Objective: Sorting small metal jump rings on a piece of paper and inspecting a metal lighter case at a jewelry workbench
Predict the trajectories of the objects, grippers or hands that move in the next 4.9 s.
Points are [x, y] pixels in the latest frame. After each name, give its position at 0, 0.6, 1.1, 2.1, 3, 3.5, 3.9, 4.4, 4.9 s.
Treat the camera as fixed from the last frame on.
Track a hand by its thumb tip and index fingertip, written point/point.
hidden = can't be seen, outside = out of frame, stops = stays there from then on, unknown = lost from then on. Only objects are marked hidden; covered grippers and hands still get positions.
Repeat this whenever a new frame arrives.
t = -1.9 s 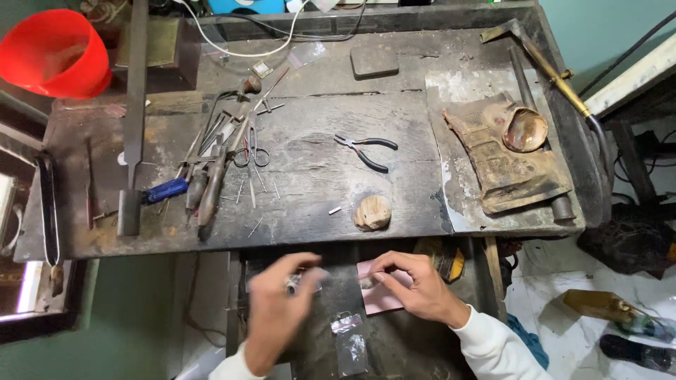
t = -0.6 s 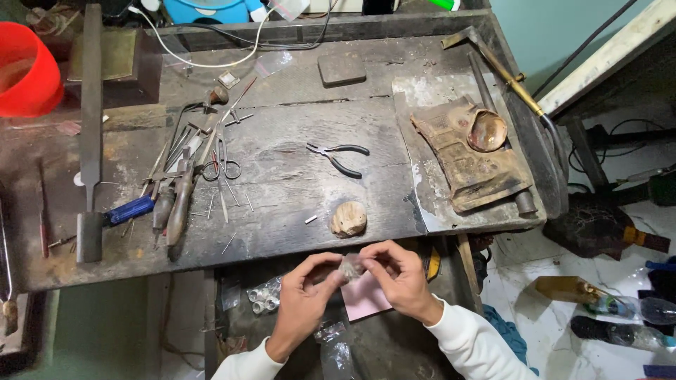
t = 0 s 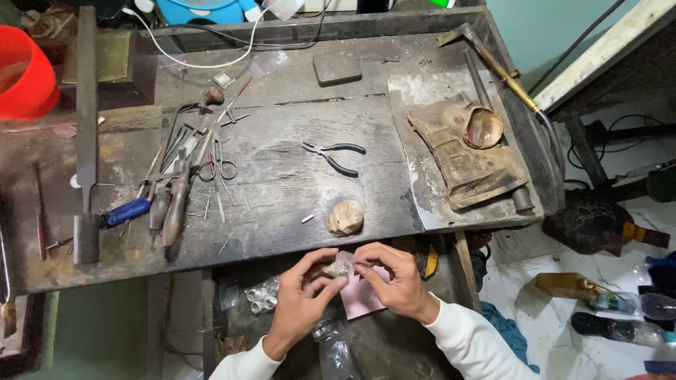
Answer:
small clear plastic bag of parts: [340, 267] [342, 278] [346, 279] [344, 280] [345, 278] [347, 279] [345, 279] [352, 281] [352, 273]
left hand: [346, 280]/[338, 253] [344, 280]/[346, 282] [342, 276]/[345, 277] [342, 278]/[345, 284] [342, 278]/[342, 283] [343, 279]/[341, 284] [334, 272]/[333, 276] [306, 247]/[305, 236] [310, 225]/[315, 222]
right hand: [358, 267]/[357, 264] [354, 274]/[350, 271] [354, 275]/[351, 272] [351, 280]/[348, 277] [352, 281]/[348, 274] [351, 281]/[353, 276] [352, 286]/[353, 263] [359, 280]/[357, 276] [363, 265]/[366, 262]

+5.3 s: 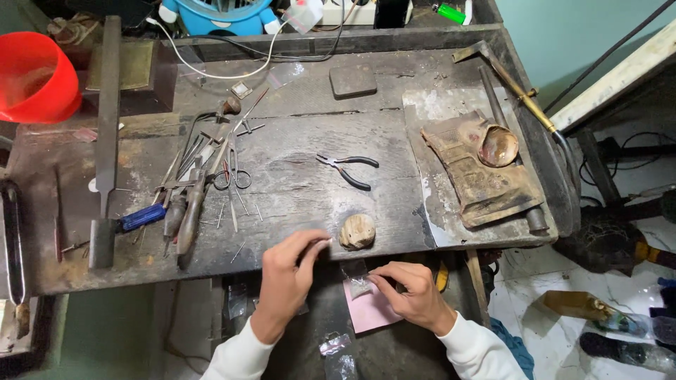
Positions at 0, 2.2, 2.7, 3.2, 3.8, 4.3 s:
left hand: [326, 244]/[331, 240] [302, 301]/[302, 281] [305, 301]/[302, 285] [343, 328]/[359, 301] [270, 77]/[282, 75] [248, 251]/[247, 237]

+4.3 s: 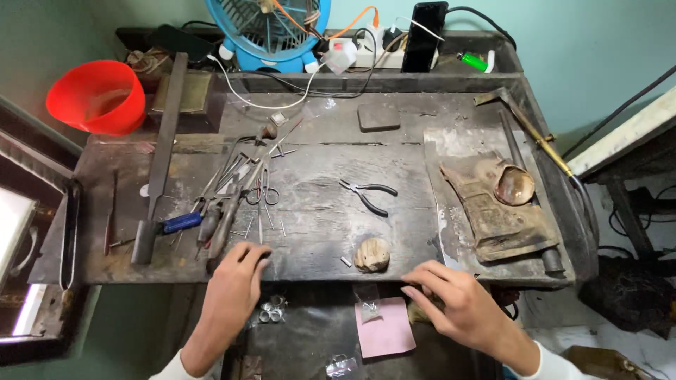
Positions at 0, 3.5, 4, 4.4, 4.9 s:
right hand: [406, 292]/[404, 282] [428, 44]/[441, 50] [414, 132]/[428, 145] [317, 345]/[298, 336] [379, 326]/[372, 314]

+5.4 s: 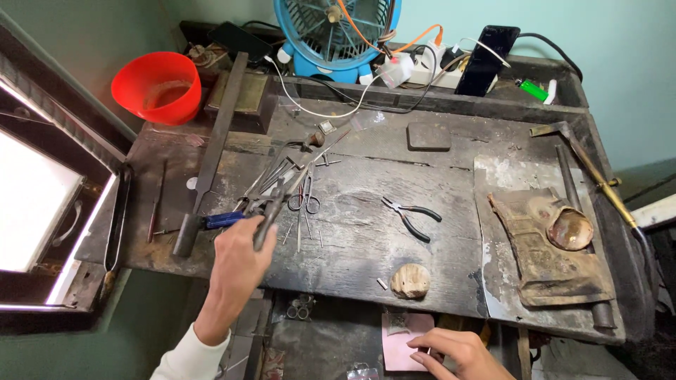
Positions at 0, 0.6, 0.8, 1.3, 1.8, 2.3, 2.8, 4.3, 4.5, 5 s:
small hinged metal tin: [429, 137] [429, 137] [429, 137] [372, 189] [343, 256] [344, 256] [345, 260] [349, 222] stops
jeweler's saw with wooden handle: [271, 211] [244, 201] stops
left hand: [275, 231]/[268, 230] [249, 215]/[239, 196] [273, 273]/[267, 251] [290, 308]/[286, 290] [353, 295]/[334, 213] [345, 289]/[332, 204] [343, 291]/[336, 213] [352, 180]/[364, 159] [321, 188]/[321, 179] [263, 243]/[286, 217]
right hand: [413, 357]/[411, 346] [427, 247]/[427, 236] [444, 163]/[426, 119] [371, 210]/[385, 171] [363, 290]/[341, 230] [361, 290]/[354, 237] [359, 292]/[352, 243] [325, 267]/[356, 256] [326, 271]/[363, 258] [371, 292]/[394, 293]

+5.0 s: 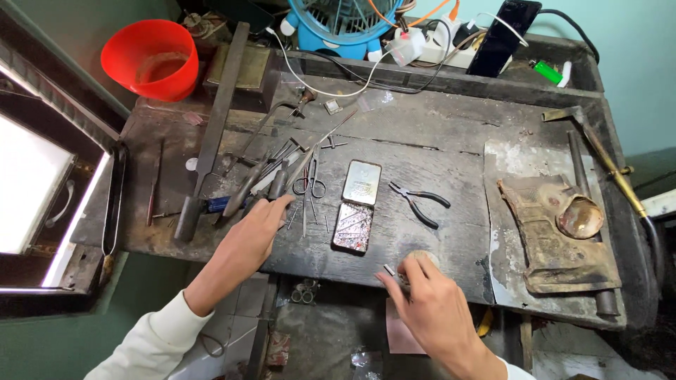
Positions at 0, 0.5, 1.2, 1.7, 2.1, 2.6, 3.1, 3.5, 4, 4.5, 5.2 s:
left hand: [269, 227]/[292, 201] [280, 222]/[289, 197] [346, 213]/[342, 206] [304, 211]/[324, 208] [309, 213]/[327, 204] [344, 214]/[344, 212] [317, 251]/[320, 225] [321, 245]/[344, 226] [312, 203]/[311, 196] [302, 188]/[296, 189] [284, 174]/[283, 179]
right hand: [380, 279]/[404, 280] [400, 298]/[416, 297] [392, 310]/[410, 310] [396, 317]/[414, 318] [394, 317]/[414, 319] [383, 324]/[406, 325] [376, 330]/[399, 330] [375, 332]/[396, 331] [377, 333]/[399, 334] [374, 321]/[399, 318] [310, 187]/[315, 185]

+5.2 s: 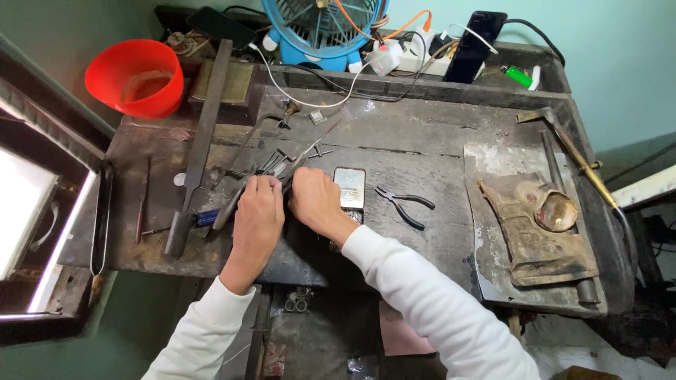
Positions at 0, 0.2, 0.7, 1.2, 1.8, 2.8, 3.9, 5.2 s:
short silver metal rod: [380, 271] [380, 271] [380, 271] [380, 271] hidden [413, 320] [398, 319] [398, 319]
left hand: [274, 185]/[273, 190] [276, 185]/[272, 190] [289, 207]/[288, 207] [274, 253]/[274, 241] [300, 256]/[298, 247] [302, 259]/[299, 248] [317, 258]/[305, 235] [263, 235]/[261, 212]
right hand: [300, 196]/[305, 194] [299, 194]/[305, 191] [348, 221]/[357, 232] [405, 218]/[403, 215] [392, 277]/[384, 276] [415, 326]/[420, 323] [358, 177]/[354, 174] [402, 234]/[395, 212]

